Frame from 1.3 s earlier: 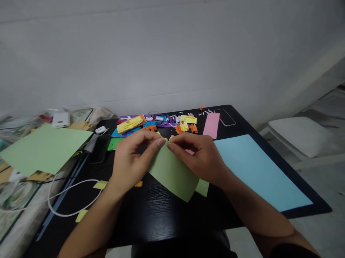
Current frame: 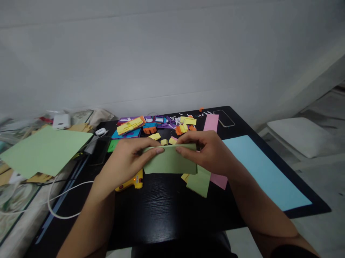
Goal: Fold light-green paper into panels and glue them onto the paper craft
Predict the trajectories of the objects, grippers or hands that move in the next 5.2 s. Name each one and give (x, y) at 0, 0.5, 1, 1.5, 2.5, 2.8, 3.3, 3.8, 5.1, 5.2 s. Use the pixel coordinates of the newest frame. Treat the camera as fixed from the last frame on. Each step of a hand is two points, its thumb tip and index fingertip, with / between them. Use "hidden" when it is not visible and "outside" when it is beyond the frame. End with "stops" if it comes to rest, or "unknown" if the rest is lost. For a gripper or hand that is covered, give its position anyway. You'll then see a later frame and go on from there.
folded light-green paper sheet: (170, 159) (169, 155) (173, 155) (174, 160) (166, 151) (169, 161) (174, 166) (169, 164) (165, 161) (165, 161)
left hand: (162, 149)/(163, 151) (156, 141)/(154, 146) (165, 143)/(165, 142) (166, 140)/(163, 146) (158, 138)/(157, 138) (165, 143)/(165, 144) (166, 143)/(165, 145) (160, 139)/(159, 143) (157, 139)/(154, 141) (157, 140)/(154, 141)
right hand: (176, 148)/(175, 148) (177, 142)/(179, 132) (179, 137)/(177, 130) (177, 137)/(178, 133) (175, 143)/(176, 121) (173, 143)/(168, 144) (172, 144)/(171, 148) (171, 147)/(169, 150) (174, 141)/(175, 146) (175, 141)/(175, 147)

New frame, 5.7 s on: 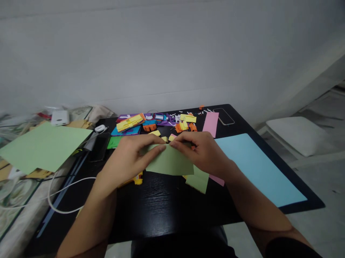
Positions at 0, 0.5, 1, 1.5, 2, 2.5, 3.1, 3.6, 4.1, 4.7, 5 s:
folded light-green paper sheet: (169, 160) (167, 158) (169, 156) (164, 149) (167, 154) (165, 156) (167, 152) (171, 159) (168, 148) stops
left hand: (164, 146)/(166, 147) (164, 147)/(163, 152) (164, 140)/(162, 145) (153, 130)/(153, 136) (158, 130)/(157, 134) (155, 129)/(157, 135) (160, 134)/(160, 138) (163, 145)/(160, 150) (155, 138)/(158, 137) (161, 137)/(156, 121) (160, 138)/(155, 125)
right hand: (170, 142)/(171, 149) (171, 145)/(172, 147) (172, 138)/(173, 139) (176, 134)/(175, 127) (175, 137)/(172, 130) (173, 140)/(169, 133) (178, 136)/(176, 124) (181, 130)/(181, 133) (178, 136)/(175, 132) (176, 144)/(172, 137) (175, 139)/(170, 137)

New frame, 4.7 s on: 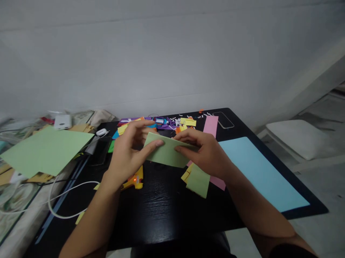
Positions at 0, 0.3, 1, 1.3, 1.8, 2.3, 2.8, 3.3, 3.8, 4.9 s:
left hand: (161, 142)/(156, 126) (161, 143)/(155, 130) (162, 147)/(159, 128) (163, 150)/(168, 140) (149, 137)/(150, 133) (154, 142)/(154, 140) (155, 143)/(155, 141) (156, 144)/(156, 141) (161, 148)/(166, 145) (161, 149)/(160, 148)
right hand: (176, 148)/(172, 141) (175, 144)/(170, 142) (173, 146)/(171, 141) (171, 150)/(170, 142) (183, 143)/(179, 133) (181, 143)/(178, 136) (181, 144)/(179, 139) (180, 145)/(181, 141) (177, 149)/(177, 146) (180, 146)/(179, 147)

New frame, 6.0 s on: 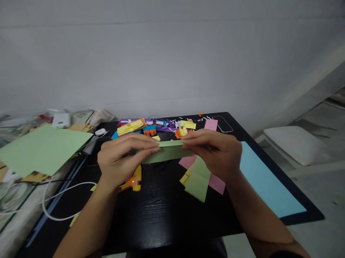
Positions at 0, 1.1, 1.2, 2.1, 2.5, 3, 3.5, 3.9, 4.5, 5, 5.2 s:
folded light-green paper sheet: (168, 152) (170, 150) (168, 149) (171, 159) (172, 161) (173, 168) (177, 209) (179, 215) (180, 230) (161, 212) (157, 204)
left hand: (158, 147)/(158, 147) (157, 145)/(157, 141) (155, 143)/(155, 141) (164, 146)/(166, 145) (165, 143)/(168, 140) (162, 148)/(163, 148) (162, 190)/(163, 188) (145, 206)/(165, 199) (171, 211)/(169, 207) (154, 201)/(153, 196) (147, 198)/(146, 190)
right hand: (182, 145)/(183, 145) (181, 145)/(184, 142) (183, 143)/(186, 141) (177, 150)/(176, 150) (172, 150)/(173, 152) (178, 152)/(179, 156) (196, 189)/(186, 181) (186, 191)/(196, 200) (180, 206)/(182, 200) (204, 175)/(205, 169) (201, 171)/(215, 158)

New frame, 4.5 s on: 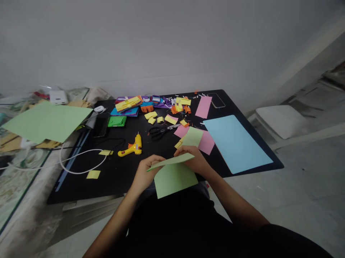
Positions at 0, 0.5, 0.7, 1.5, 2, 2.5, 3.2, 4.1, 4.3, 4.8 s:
folded light-green paper sheet: (174, 175) (159, 166) (155, 161) (155, 153) (158, 147) (162, 158) stops
multicolored paper craft with green cover: (191, 138) (191, 138) (190, 141) (184, 141) (180, 143) (177, 154) (168, 152) (167, 152) (167, 153) (166, 156)
left hand: (166, 163)/(165, 162) (152, 157)/(152, 156) (147, 156)/(146, 152) (145, 158)/(148, 154) (152, 153)/(155, 148) (156, 162)/(159, 163) (162, 166)/(162, 164) (163, 168)/(165, 165) stops
right hand: (173, 160)/(175, 157) (194, 139)/(196, 136) (193, 138)/(205, 128) (186, 141)/(191, 129) (186, 141)/(183, 138) (179, 144)/(180, 142) (169, 154)/(179, 136) (168, 154)/(175, 141) (167, 154)/(172, 142) (171, 151)/(170, 143)

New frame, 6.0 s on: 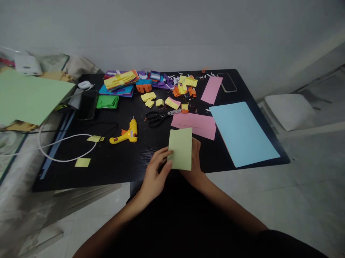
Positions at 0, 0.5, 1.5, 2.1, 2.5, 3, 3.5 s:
folded light-green paper sheet: (180, 148) (178, 152) (172, 146) (172, 147) (170, 147) (174, 160) (174, 159)
left hand: (172, 161)/(173, 152) (177, 152)/(173, 146) (167, 150)/(169, 144) (174, 150)/(176, 144) (169, 148)/(166, 137) (166, 142)/(163, 135) (167, 147)/(163, 133)
right hand: (174, 152)/(174, 147) (181, 154)/(179, 147) (178, 148)/(181, 140) (180, 146)/(183, 143) (176, 147)/(180, 146) (178, 140)/(182, 147) (177, 138)/(180, 145)

